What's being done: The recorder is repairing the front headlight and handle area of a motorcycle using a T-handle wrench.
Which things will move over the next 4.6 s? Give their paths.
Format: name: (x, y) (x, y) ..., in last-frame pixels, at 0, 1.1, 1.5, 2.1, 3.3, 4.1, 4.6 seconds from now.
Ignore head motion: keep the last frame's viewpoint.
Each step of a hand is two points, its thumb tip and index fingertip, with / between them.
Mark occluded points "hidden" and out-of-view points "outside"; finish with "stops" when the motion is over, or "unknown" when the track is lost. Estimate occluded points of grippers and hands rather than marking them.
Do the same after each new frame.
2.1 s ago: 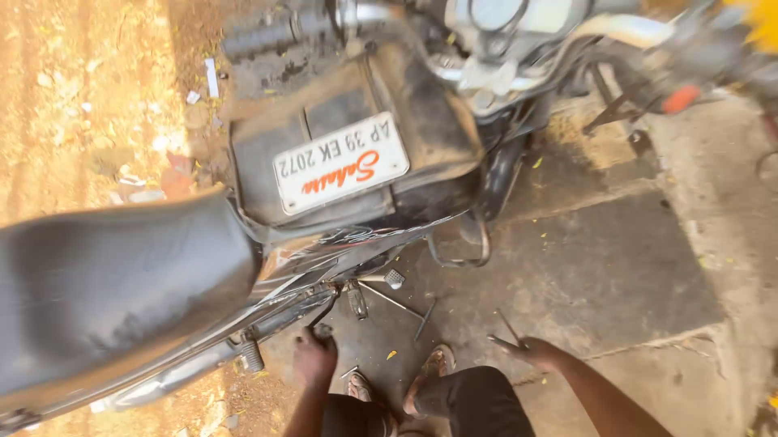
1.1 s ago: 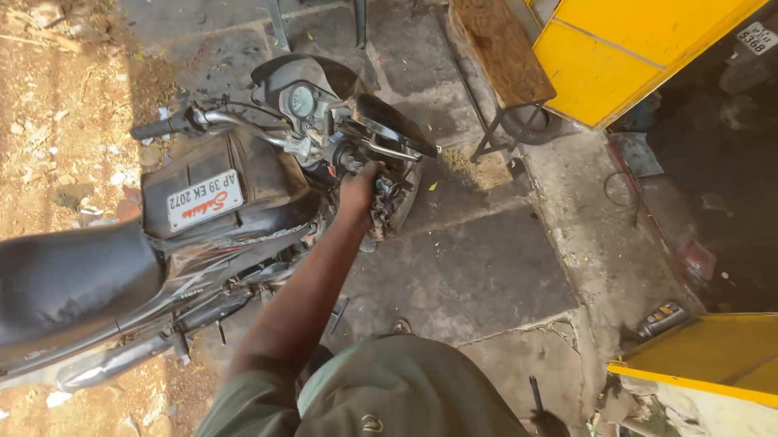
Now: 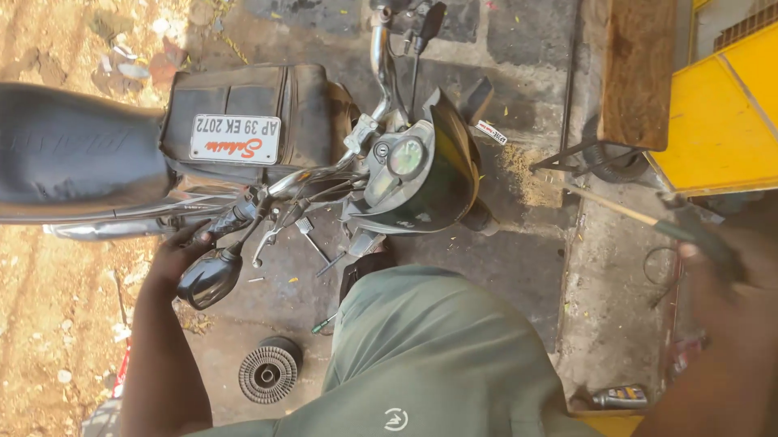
T-handle wrench with green grip: (644, 220) (438, 34) (419, 27) (379, 40) (400, 103) (392, 107) (388, 112)
motorcycle handlebar with headlight assembly: (362, 136) (397, 150) stops
dirty gray rag: hidden (269, 143) (293, 166) stops
left hand: (209, 236)/(207, 223) (353, 133)/(328, 127) (419, 118)/(395, 105) (410, 88)/(402, 87) (385, 103)/(380, 124) (439, 109)/(420, 120) (435, 122)/(423, 125)
right hand: (687, 253)/(693, 242) (445, 38)/(434, 25) (419, 36)/(417, 15) (374, 38)/(368, 18) (367, 100)/(379, 83) (392, 92)/(397, 120) (399, 98)/(398, 108)

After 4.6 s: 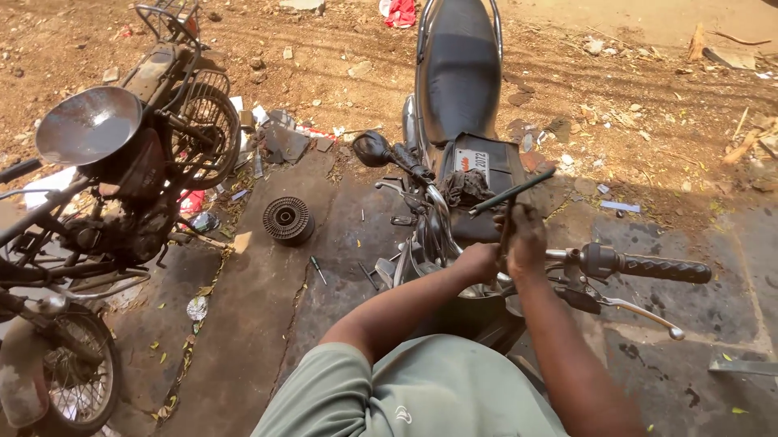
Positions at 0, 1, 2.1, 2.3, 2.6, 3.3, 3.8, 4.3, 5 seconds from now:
T-handle wrench with green grip: (508, 211) (510, 213) (507, 216) (507, 217) (512, 213) (493, 207) (485, 208) (496, 228) (533, 240)
left hand: (504, 267)/(502, 260) (496, 273)/(494, 266) (488, 280)/(487, 271) (487, 280)/(488, 272) (488, 282)/(490, 271) (483, 270)/(478, 267) (478, 273)/(473, 268) (470, 282)/(465, 273) (467, 282)/(462, 273)
right hand: (519, 205)/(510, 208) (522, 204)/(511, 207) (516, 202)/(507, 205) (523, 199)/(505, 203) (511, 199)/(518, 195) (501, 189)/(507, 191) (520, 180)/(493, 194) (523, 210)/(501, 211) (581, 222)/(551, 225)

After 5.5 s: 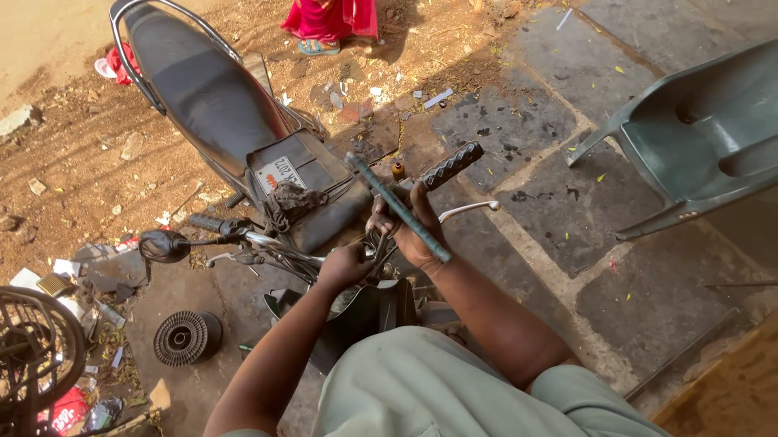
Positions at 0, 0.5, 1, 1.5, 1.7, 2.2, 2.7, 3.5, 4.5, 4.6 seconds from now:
T-handle wrench with green grip: (393, 221) (375, 212) (311, 227) (312, 220) (314, 218) (308, 211) (278, 206) (279, 224) (262, 243) (257, 236)
left hand: (372, 263)/(362, 263) (307, 256)/(313, 266) (310, 267)/(309, 272) (311, 270)/(309, 278) (310, 271)/(308, 279) (301, 269)/(304, 274) (256, 185)/(252, 182) (261, 227)/(266, 232) (310, 264)/(308, 261) (307, 264)/(306, 261)
right hand: (412, 184)/(384, 205) (389, 184)/(381, 200) (301, 197)/(309, 206) (298, 196)/(307, 206) (300, 191)/(309, 202) (298, 198)/(298, 193) (291, 209)/(287, 198) (271, 219)/(269, 202) (271, 217)/(276, 236) (266, 229)/(272, 235)

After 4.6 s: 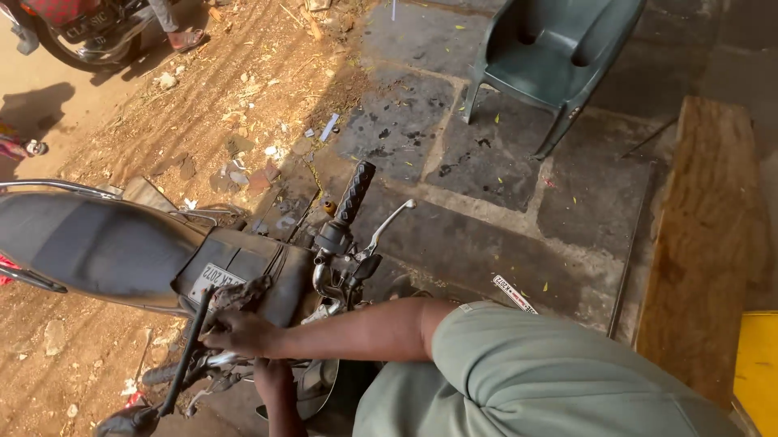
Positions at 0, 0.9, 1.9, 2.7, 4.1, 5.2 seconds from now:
T-handle wrench with green grip: (204, 350) (201, 360) (185, 356) (188, 357) (215, 335) (231, 312)
left hand: (273, 344)/(272, 342) (269, 353)/(266, 351) (279, 358)/(273, 357) (280, 355)/(274, 351) (291, 331)/(282, 333) (297, 326)/(291, 324)
right hand: (207, 339)/(218, 341) (200, 356)/(212, 366) (173, 345)/(176, 355) (170, 340)/(167, 347) (197, 330)/(195, 322) (208, 326)/(209, 333)

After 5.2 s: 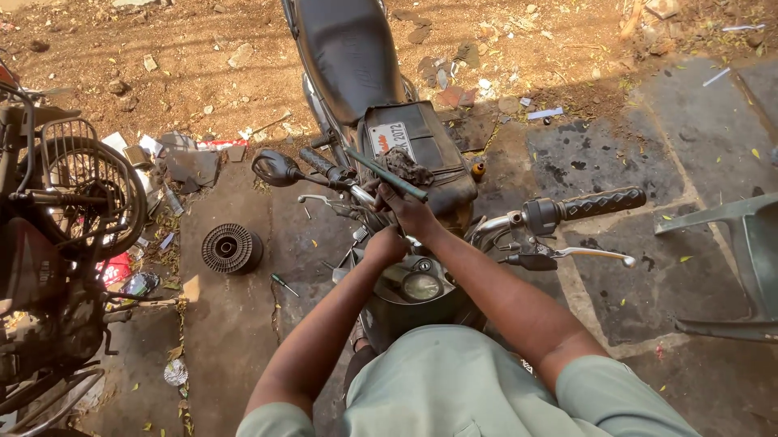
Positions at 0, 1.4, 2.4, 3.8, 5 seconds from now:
T-handle wrench with green grip: (388, 188) (455, 190) (646, 278) (498, 179) (482, 182)
left hand: (407, 243)/(401, 236) (396, 243)/(396, 240) (434, 242)/(430, 240) (432, 238)/(432, 237) (448, 233)/(451, 229)
right hand: (382, 187)/(371, 190) (462, 174)/(453, 164) (728, 282)/(692, 287) (508, 168)/(496, 156) (474, 173)/(466, 163)

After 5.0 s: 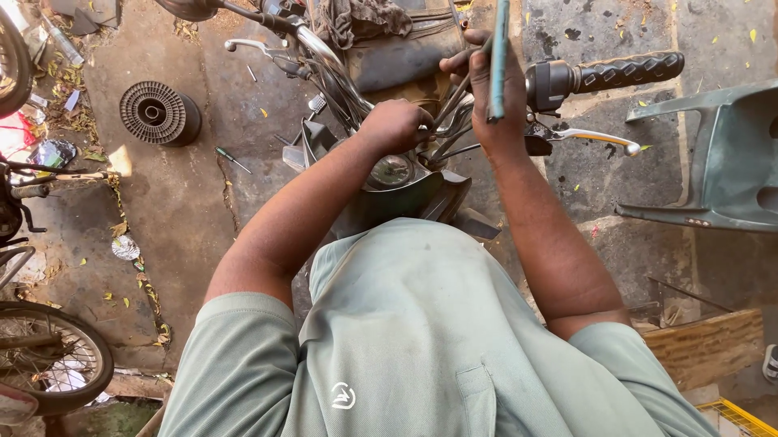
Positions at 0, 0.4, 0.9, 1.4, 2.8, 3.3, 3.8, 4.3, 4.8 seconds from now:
T-handle wrench with green grip: (480, 70) (468, 61) (439, 77) (401, 66) (489, 46) (475, 32) (464, 27) (468, 28) (477, 11)
left hand: (427, 137)/(431, 131) (427, 139)/(432, 130) (428, 141)/(425, 134) (422, 136)/(417, 126) (455, 112)/(459, 100) (451, 94)/(445, 86) (449, 90)/(441, 85) (441, 98)/(433, 95) (438, 117)/(437, 112)
right hand: (478, 57)/(467, 40) (440, 67)/(452, 57) (427, 58)/(427, 17) (380, 46)/(367, 11) unknown

